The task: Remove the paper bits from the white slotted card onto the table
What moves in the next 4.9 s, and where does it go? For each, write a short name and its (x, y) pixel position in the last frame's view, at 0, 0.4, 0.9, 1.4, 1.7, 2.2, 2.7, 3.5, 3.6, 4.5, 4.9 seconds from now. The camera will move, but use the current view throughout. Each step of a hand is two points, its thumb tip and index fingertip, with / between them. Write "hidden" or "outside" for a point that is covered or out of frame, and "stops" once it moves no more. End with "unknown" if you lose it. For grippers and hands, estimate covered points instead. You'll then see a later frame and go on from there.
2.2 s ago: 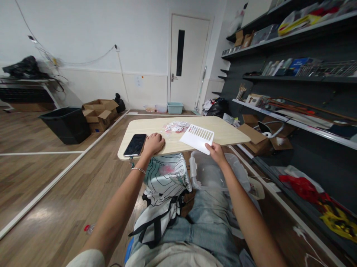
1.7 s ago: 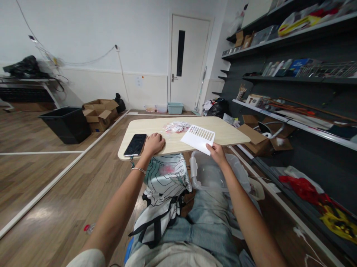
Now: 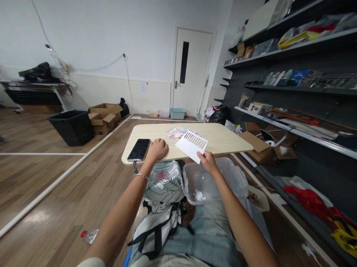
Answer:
white slotted card: (192, 145) (195, 147) (196, 146) (193, 145) (191, 145) (192, 146) (196, 144) (201, 143) (203, 143) stops
left hand: (166, 144)/(165, 144) (166, 144)/(165, 144) (166, 144)/(165, 144) (166, 144)/(164, 144) (166, 144)/(164, 144) (165, 142)/(164, 142) (179, 170)/(173, 171) (188, 185)/(185, 185) (188, 186)/(186, 185) (191, 187)/(188, 183) (193, 191)/(189, 186)
right hand: (196, 152)/(198, 157) (202, 152)/(202, 156) (203, 149)/(204, 155) (199, 150)/(202, 157) (198, 151)/(200, 157) (199, 150)/(201, 156) (203, 148)/(203, 153) (209, 147)/(211, 153) (211, 147)/(212, 153) stops

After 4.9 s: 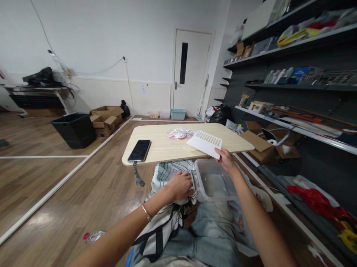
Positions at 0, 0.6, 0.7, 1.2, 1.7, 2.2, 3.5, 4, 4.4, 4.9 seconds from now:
left hand: (194, 192)/(190, 187) (188, 176)/(187, 171) (179, 160)/(179, 160) (153, 160)/(153, 164) (165, 145)/(164, 144) stops

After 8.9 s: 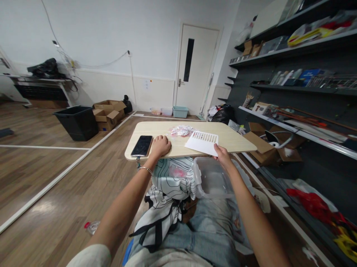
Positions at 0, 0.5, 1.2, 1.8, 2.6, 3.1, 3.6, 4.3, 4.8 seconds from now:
right hand: (213, 143)/(212, 151) (211, 148)/(211, 153) (209, 148)/(209, 152) (208, 150)/(209, 152) stops

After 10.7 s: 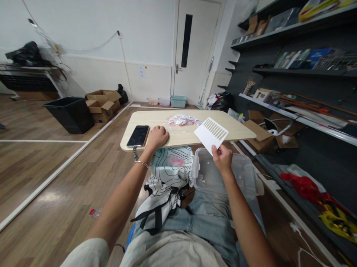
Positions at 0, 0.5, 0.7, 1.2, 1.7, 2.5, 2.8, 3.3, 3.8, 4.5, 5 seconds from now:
white slotted card: (211, 134) (208, 133) (208, 133) (207, 133) (208, 133) (209, 134) (207, 133) (206, 133) stops
right hand: (211, 145)/(211, 150) (211, 142)/(210, 143) (211, 142)/(210, 143) (211, 141)/(210, 142) (211, 142)/(210, 144) (211, 143)/(211, 146) (210, 142)/(209, 144) (209, 141)/(208, 143) stops

